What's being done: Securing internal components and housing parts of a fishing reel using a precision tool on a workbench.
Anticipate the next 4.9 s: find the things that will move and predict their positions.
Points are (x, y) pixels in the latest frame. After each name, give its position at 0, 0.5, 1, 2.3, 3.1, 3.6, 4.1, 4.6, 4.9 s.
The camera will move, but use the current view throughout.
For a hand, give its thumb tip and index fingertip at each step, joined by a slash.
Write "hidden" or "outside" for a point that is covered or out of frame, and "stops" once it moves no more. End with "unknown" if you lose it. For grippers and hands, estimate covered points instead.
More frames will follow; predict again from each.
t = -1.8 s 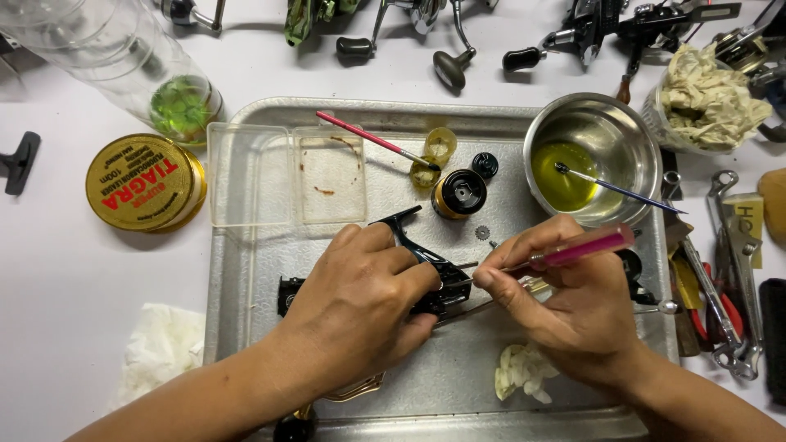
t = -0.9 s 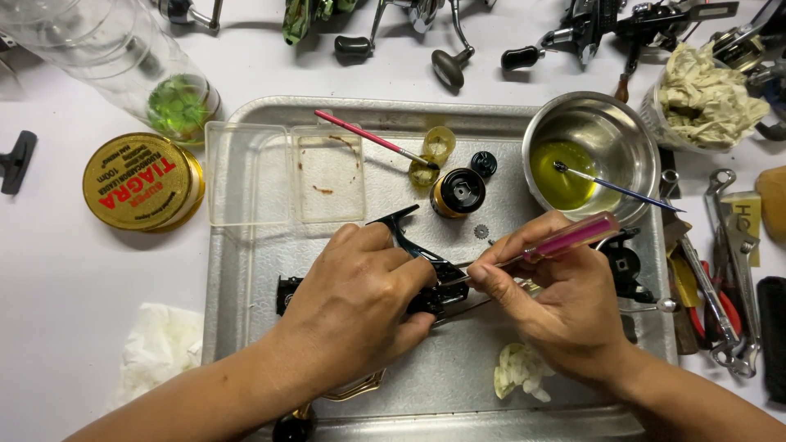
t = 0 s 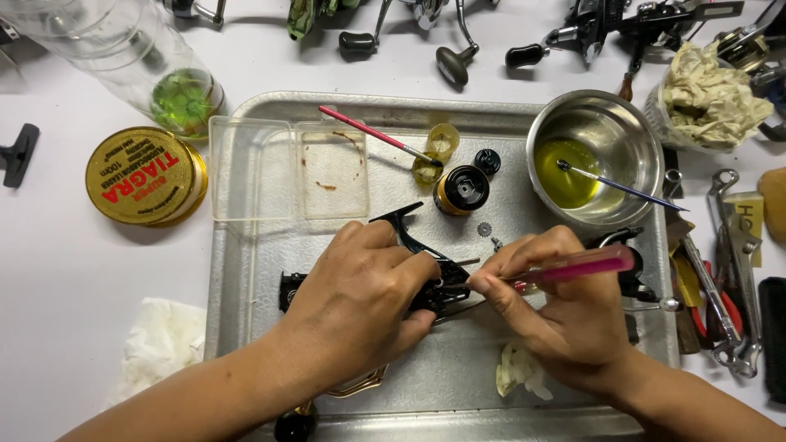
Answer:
pink-handled screwdriver: (533, 274) (543, 255) (545, 264) (548, 273) (512, 361) (528, 360) (516, 345) (528, 343) (523, 339)
right hand: (480, 282)/(511, 273) (487, 269)/(516, 257) (486, 269)/(519, 265) (489, 276)/(523, 272) (465, 334)/(492, 340) (475, 323)/(511, 344) (466, 317)/(503, 334) (472, 314)/(514, 334) (472, 313)/(508, 331)

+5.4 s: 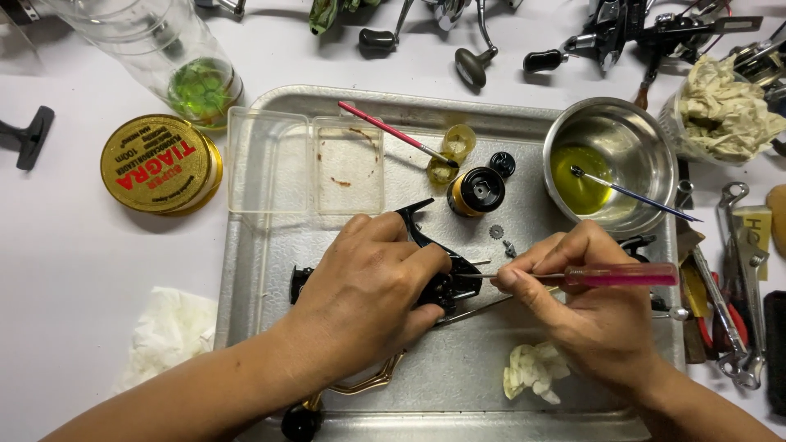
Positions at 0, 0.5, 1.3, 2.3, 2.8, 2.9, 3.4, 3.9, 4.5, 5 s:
pink-handled screwdriver: (565, 276) (564, 270) (556, 254) (561, 260) (558, 256) (558, 255) (555, 269) (556, 273) stops
left hand: (440, 315)/(432, 274) (442, 317)/(429, 283) (442, 312)/(433, 279) (438, 311)/(432, 278) (437, 309)/(434, 278) (437, 312)/(429, 277) (438, 314)/(425, 279) (440, 314)/(424, 287) stops
right hand: (507, 274)/(545, 275) (505, 271)/(542, 270) (504, 260)/(536, 254) (510, 262)/(543, 259) (509, 257)/(542, 255) (508, 258)/(544, 256) (496, 268)/(535, 267) (496, 270)/(538, 269) stops

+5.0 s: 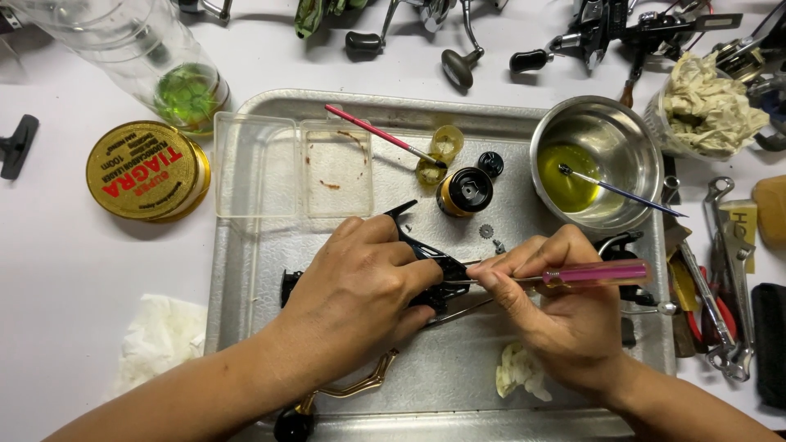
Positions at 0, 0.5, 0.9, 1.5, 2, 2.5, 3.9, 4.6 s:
pink-handled screwdriver: (544, 277) (539, 293) (546, 277) (545, 274) (576, 268) (548, 261) (547, 249) (547, 258)
right hand: (485, 276)/(523, 274) (482, 287)/(517, 290) (489, 274)/(522, 273) (485, 273)/(523, 271) (515, 263)/(556, 263) (490, 267)/(527, 262) (495, 251)/(529, 251) (485, 261)/(525, 263)

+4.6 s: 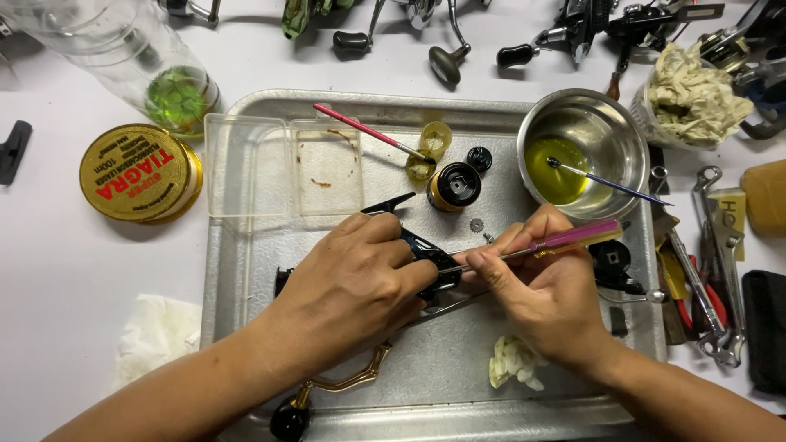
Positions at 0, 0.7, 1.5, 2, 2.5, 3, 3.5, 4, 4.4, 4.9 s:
pink-handled screwdriver: (532, 249) (538, 251) (532, 241) (534, 241) (576, 246) (522, 265) (499, 255) (494, 241) (500, 245) (508, 250)
left hand: (421, 298)/(407, 284) (412, 308)/(400, 277) (416, 303)/(408, 279) (417, 296)/(408, 281) (409, 302)/(398, 269) (405, 296)/(388, 281) (410, 300)/(421, 247) stops
right hand: (472, 254)/(511, 255) (484, 253)/(522, 250) (484, 249)/(518, 244) (480, 248)/(515, 245) (514, 246)/(551, 240) (471, 272)/(507, 264) (453, 262)/(492, 256) (448, 252)/(481, 247) (452, 253)/(485, 253) (458, 259)/(491, 256)

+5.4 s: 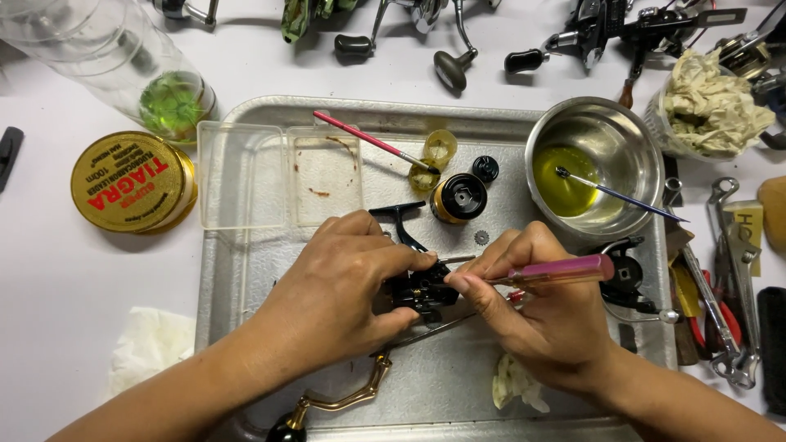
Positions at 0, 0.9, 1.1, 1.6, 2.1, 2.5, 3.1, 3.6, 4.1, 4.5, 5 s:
black fishing reel body: (421, 280) (419, 281) (418, 280) (421, 276) (391, 242) (361, 217) (430, 298) (432, 258) (379, 209) (393, 229) (418, 256)
pink-handled screwdriver: (513, 279) (496, 289) (492, 289) (569, 266) (494, 295) (453, 379) (445, 369) stops
red-handled paintbrush: (375, 141) (375, 141) (375, 141) (375, 141) (375, 141) (375, 141) (375, 141) (375, 141) (375, 141) (378, 128) (500, 94)
left hand: (415, 314)/(431, 263) (415, 317)/(431, 263) (416, 317)/(432, 262) (417, 317)/(430, 261) (377, 286)/(385, 205) (345, 268)/(337, 197) (385, 334)/(403, 298) (401, 316)/(394, 248) (363, 273)/(342, 214) (374, 287)/(354, 230) (404, 312)/(383, 261)
right hand: (459, 281)/(494, 280) (447, 295)/(478, 286) (446, 292)/(481, 288) (500, 266)/(545, 261) (499, 331)/(499, 291) (470, 368)/(467, 369) (466, 279)/(433, 272) (462, 250)/(441, 243) (405, 136)/(405, 129) (379, 136)/(390, 125) (478, 109)/(483, 101)

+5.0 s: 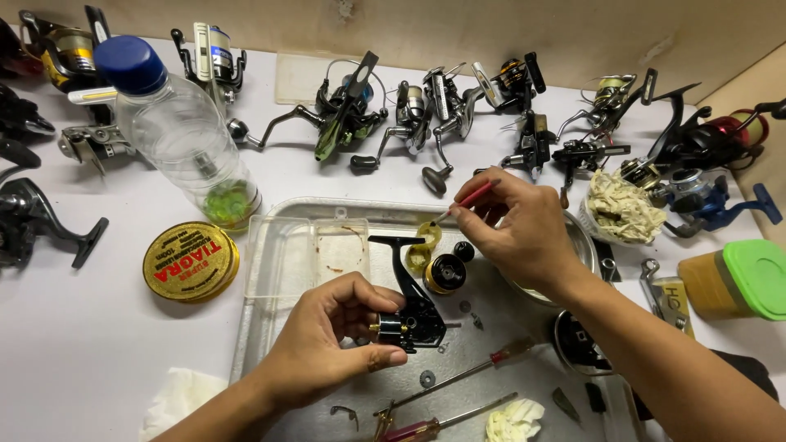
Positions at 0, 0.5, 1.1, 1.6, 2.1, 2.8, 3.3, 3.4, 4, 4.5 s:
black fishing reel body: (415, 314) (414, 317) (414, 316) (424, 326) (429, 343) (432, 347) stops
red-handled paintbrush: (467, 201) (469, 217) (470, 224) (552, 322) (507, 332) (493, 328) (496, 332) (501, 330) (497, 340) (494, 333)
left hand: (405, 358)/(388, 319) (405, 361)/(390, 321) (405, 362)/(395, 315) (408, 371)/(398, 327) (411, 383)/(406, 338) (414, 389)/(410, 343) stops
right hand: (453, 210)/(456, 205) (449, 227)/(449, 222) (450, 235)/(451, 229) (533, 332)/(535, 311) (485, 342)/(488, 325) (473, 340)/(476, 324) (474, 342)/(476, 328) (479, 343)/(479, 326) (475, 346)/(470, 340) (469, 346)/(473, 326)

